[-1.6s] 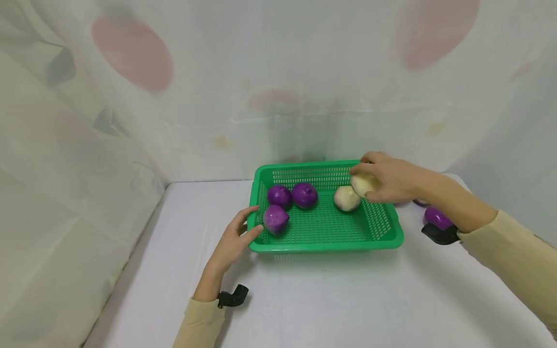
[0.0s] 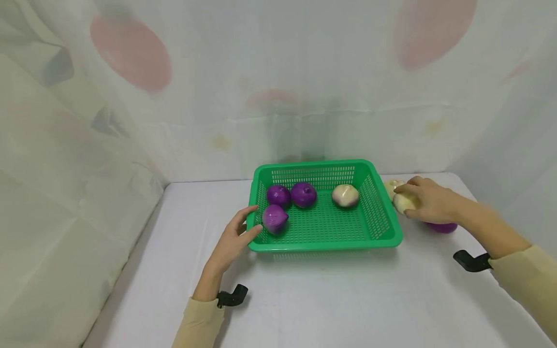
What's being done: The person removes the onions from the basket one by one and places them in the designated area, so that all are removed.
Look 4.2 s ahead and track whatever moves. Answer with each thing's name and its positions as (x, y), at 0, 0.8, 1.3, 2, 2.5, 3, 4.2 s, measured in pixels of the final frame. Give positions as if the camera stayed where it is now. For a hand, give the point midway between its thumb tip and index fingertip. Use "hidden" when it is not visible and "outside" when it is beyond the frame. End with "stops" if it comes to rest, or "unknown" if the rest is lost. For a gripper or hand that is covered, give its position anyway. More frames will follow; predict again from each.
white onion: (405, 202) (403, 215) (403, 218) (405, 219) stops
right hand: (395, 202) (385, 216) (385, 217) (392, 214) (393, 204) (387, 205) (377, 206)

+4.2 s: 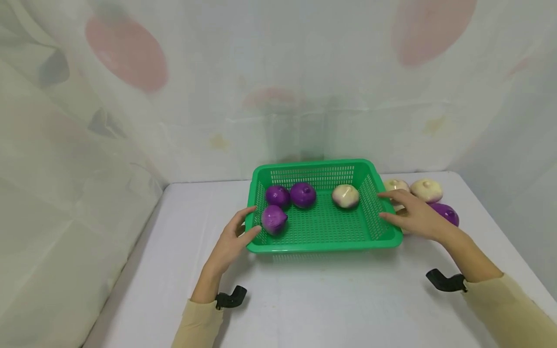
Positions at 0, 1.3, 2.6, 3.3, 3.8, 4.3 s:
left hand: (252, 217) (244, 213) (276, 203) (295, 199) (290, 216) (282, 224)

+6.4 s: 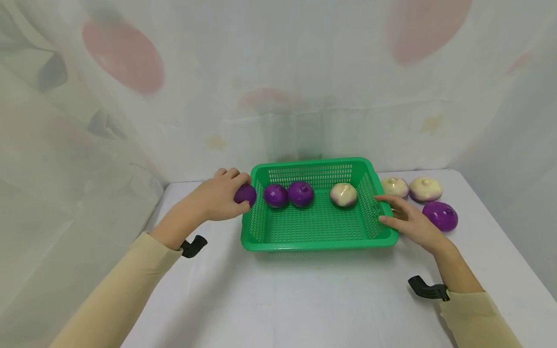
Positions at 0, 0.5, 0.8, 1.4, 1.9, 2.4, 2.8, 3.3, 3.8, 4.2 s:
purple onion: (245, 195) (220, 192) (217, 193) (216, 198) (218, 201) stops
left hand: (242, 195) (214, 189) (212, 190) (211, 195) (213, 199) (212, 198) (213, 188) (226, 177) (252, 168) (270, 164)

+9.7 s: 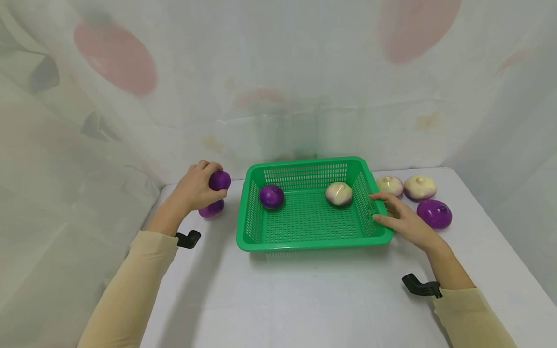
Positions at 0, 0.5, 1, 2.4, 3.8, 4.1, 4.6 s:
purple onion: (219, 181) (225, 192) (233, 199) (234, 203) (234, 207) (234, 207) hidden
left hand: (215, 182) (222, 192) (233, 200) (235, 203) (260, 174) (268, 175) (276, 179)

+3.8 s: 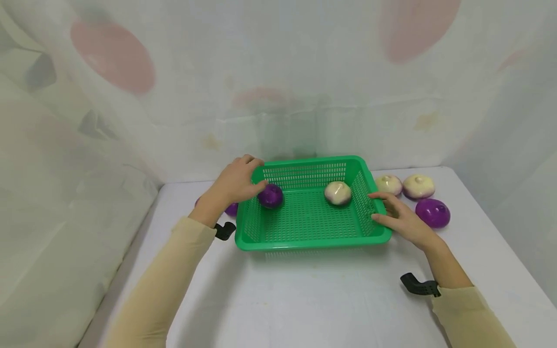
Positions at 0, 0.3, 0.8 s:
left hand: (259, 173) (267, 174) (275, 178)

